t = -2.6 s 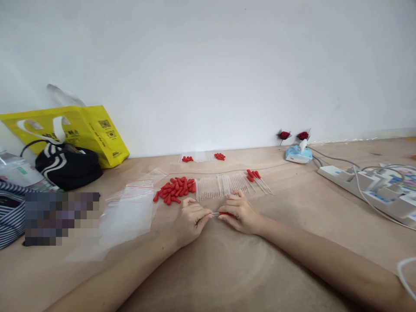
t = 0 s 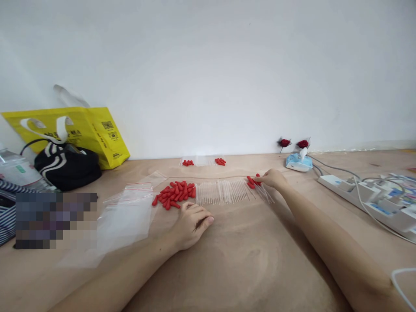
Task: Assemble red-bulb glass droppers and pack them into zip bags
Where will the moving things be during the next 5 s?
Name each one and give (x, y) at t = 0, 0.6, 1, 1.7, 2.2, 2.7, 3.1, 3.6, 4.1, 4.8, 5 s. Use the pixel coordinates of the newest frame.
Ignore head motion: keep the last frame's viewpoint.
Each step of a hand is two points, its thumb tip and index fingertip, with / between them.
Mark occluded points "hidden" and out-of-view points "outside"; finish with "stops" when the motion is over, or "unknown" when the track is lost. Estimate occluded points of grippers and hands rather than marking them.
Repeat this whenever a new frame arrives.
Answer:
red-bulb glass dropper: (261, 182) hidden hidden hidden hidden (265, 189) stops
red rubber bulb: hidden hidden hidden (201, 203) (206, 208) (206, 208) (207, 210) (207, 215) (208, 219) stops
glass dropper tube: hidden hidden hidden hidden hidden (233, 199) (220, 211) (218, 217) (219, 220) stops
left hand: (212, 218)/(214, 221) (212, 218)/(214, 221) (212, 218)/(214, 221) (208, 207)/(204, 207) (208, 213)/(210, 208) (209, 213)/(211, 210) (208, 214)/(213, 209) (208, 217)/(211, 219) (209, 219)/(212, 224) stops
right hand: (254, 179)/(263, 184) (251, 185)/(253, 185) (252, 183)/(254, 187) (244, 189)/(245, 191) (247, 187)/(251, 186) (234, 197)/(233, 199) (229, 214)/(218, 210) (225, 223)/(217, 220) (232, 221)/(220, 223) (228, 218)/(222, 222) (223, 220)/(220, 224)

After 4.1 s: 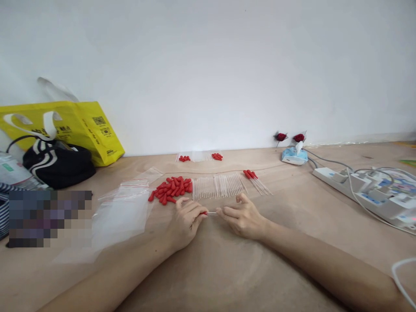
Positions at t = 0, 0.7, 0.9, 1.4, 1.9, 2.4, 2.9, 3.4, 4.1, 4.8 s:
red rubber bulb: (204, 213) (205, 213) (205, 214) (204, 211) (206, 215) (245, 173) stops
glass dropper tube: (215, 213) (215, 213) (215, 214) (216, 211) (217, 215) (250, 183) (250, 187) stops
left hand: (205, 213)/(208, 218) (204, 214)/(208, 219) (206, 215)/(209, 220) (208, 215)/(209, 214) (205, 216)/(210, 220) (202, 209)/(205, 198) (203, 210)/(205, 203) (202, 210)/(204, 203) (195, 189)/(188, 191) (193, 183)/(187, 188)
right hand: (227, 214)/(216, 216) (223, 212)/(218, 216) (219, 214)/(216, 218) (218, 211)/(216, 215) (219, 217)/(219, 217) (248, 179)/(250, 181) (254, 177)/(258, 177) (248, 180)/(250, 184) (243, 183)/(245, 183) (228, 213)/(230, 214)

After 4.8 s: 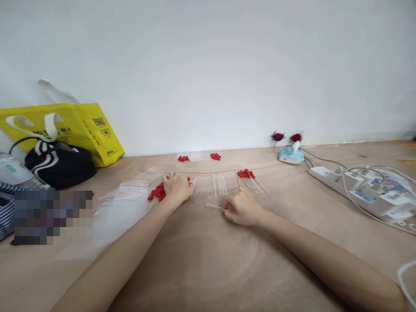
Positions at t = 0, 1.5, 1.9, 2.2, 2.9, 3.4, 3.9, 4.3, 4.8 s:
red rubber bulb: hidden (201, 211) (202, 210) (202, 211) (203, 215) (207, 219) (204, 217) (204, 218) (223, 178)
glass dropper tube: (217, 207) (213, 211) (213, 211) (211, 211) (210, 215) (213, 220) (215, 216) (213, 219) (234, 185)
left hand: (191, 183)/(186, 187) (202, 211)/(205, 210) (201, 212)/(206, 210) (200, 212)/(206, 211) (203, 216)/(207, 218) (205, 218)/(210, 222) (204, 219)/(208, 216) (203, 219)/(208, 220) (199, 212)/(198, 195)
right hand: (226, 211)/(227, 212) (218, 210)/(219, 213) (216, 213)/(212, 212) (215, 216)/(212, 216) (215, 218)/(210, 219) (213, 220)/(209, 222) (219, 218)/(220, 219) (218, 219)/(218, 220) (237, 188)/(237, 190)

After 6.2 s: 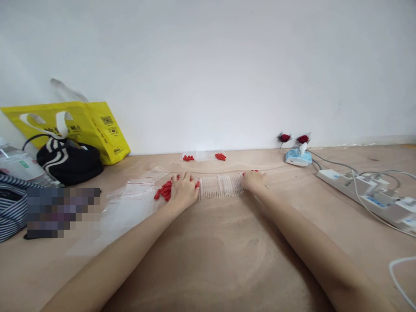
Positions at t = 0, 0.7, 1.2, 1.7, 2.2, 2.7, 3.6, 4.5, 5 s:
red rubber bulb: (198, 185) (205, 217) (210, 214) (212, 213) (209, 212) (212, 217) (206, 216) (242, 173) (242, 175)
glass dropper tube: hidden (224, 215) (220, 215) (221, 213) (218, 216) (219, 217) (219, 215) (249, 182) hidden
left hand: (198, 186)/(196, 187) (203, 220)/(207, 215) (207, 214)/(211, 216) (207, 216)/(215, 212) (209, 214)/(213, 214) (210, 217)/(215, 220) (207, 216)/(211, 218) (204, 211)/(206, 205) (204, 213)/(205, 212)
right hand: (246, 180)/(245, 180) (234, 216)/(236, 215) (225, 217)/(223, 218) (226, 212)/(226, 215) (220, 219)/(219, 221) (221, 217)/(217, 218) (224, 217)/(224, 218) (248, 181)/(248, 180) (246, 181)/(245, 183)

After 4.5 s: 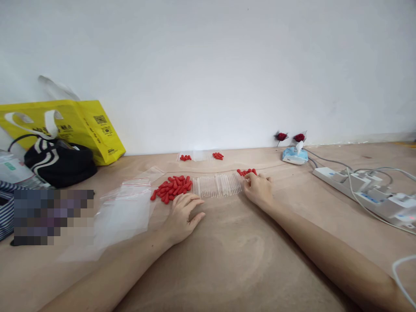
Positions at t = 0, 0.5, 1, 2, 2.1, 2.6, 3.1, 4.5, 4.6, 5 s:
red rubber bulb: hidden hidden hidden (204, 215) (205, 215) (208, 212) (202, 212) (211, 204) (237, 170) (251, 176)
glass dropper tube: hidden hidden hidden (222, 218) (221, 218) (218, 212) (215, 214) (224, 204) (245, 179) hidden
left hand: (202, 212)/(204, 205) (201, 213)/(203, 212) (189, 185)/(183, 185) (203, 222)/(207, 210) (207, 222)/(210, 209) (205, 214)/(210, 214) (204, 213)/(205, 216) (204, 214)/(208, 202) (202, 212)/(202, 193) (200, 213)/(201, 209)
right hand: (246, 180)/(245, 179) (244, 180)/(243, 182) (241, 181)/(240, 182) (228, 221)/(225, 212) (226, 221)/(222, 214) (225, 213)/(224, 215) (222, 218)/(217, 218) (229, 203)/(227, 205) (242, 186)/(239, 186) (250, 178)/(252, 175)

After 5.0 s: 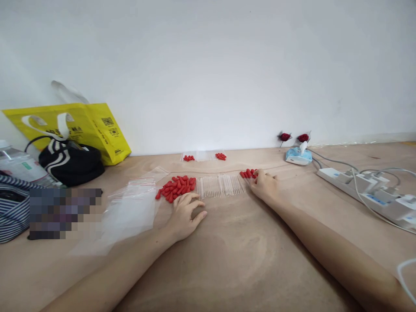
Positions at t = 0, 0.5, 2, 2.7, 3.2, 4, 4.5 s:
red rubber bulb: hidden hidden (212, 216) (208, 209) (210, 214) (211, 218) (250, 169)
glass dropper tube: hidden hidden (224, 215) (220, 211) (220, 214) (221, 218) (257, 180)
left hand: (204, 212)/(204, 208) (203, 212)/(204, 210) (211, 217)/(216, 215) (208, 210)/(212, 213) (210, 214)/(213, 218) (214, 218)/(215, 222) (207, 213)/(210, 204)
right hand: (253, 179)/(255, 176) (243, 180)/(243, 182) (231, 214)/(228, 216) (228, 213)/(221, 214) (230, 216)/(219, 215) (224, 217)/(220, 219) (254, 177)/(254, 176)

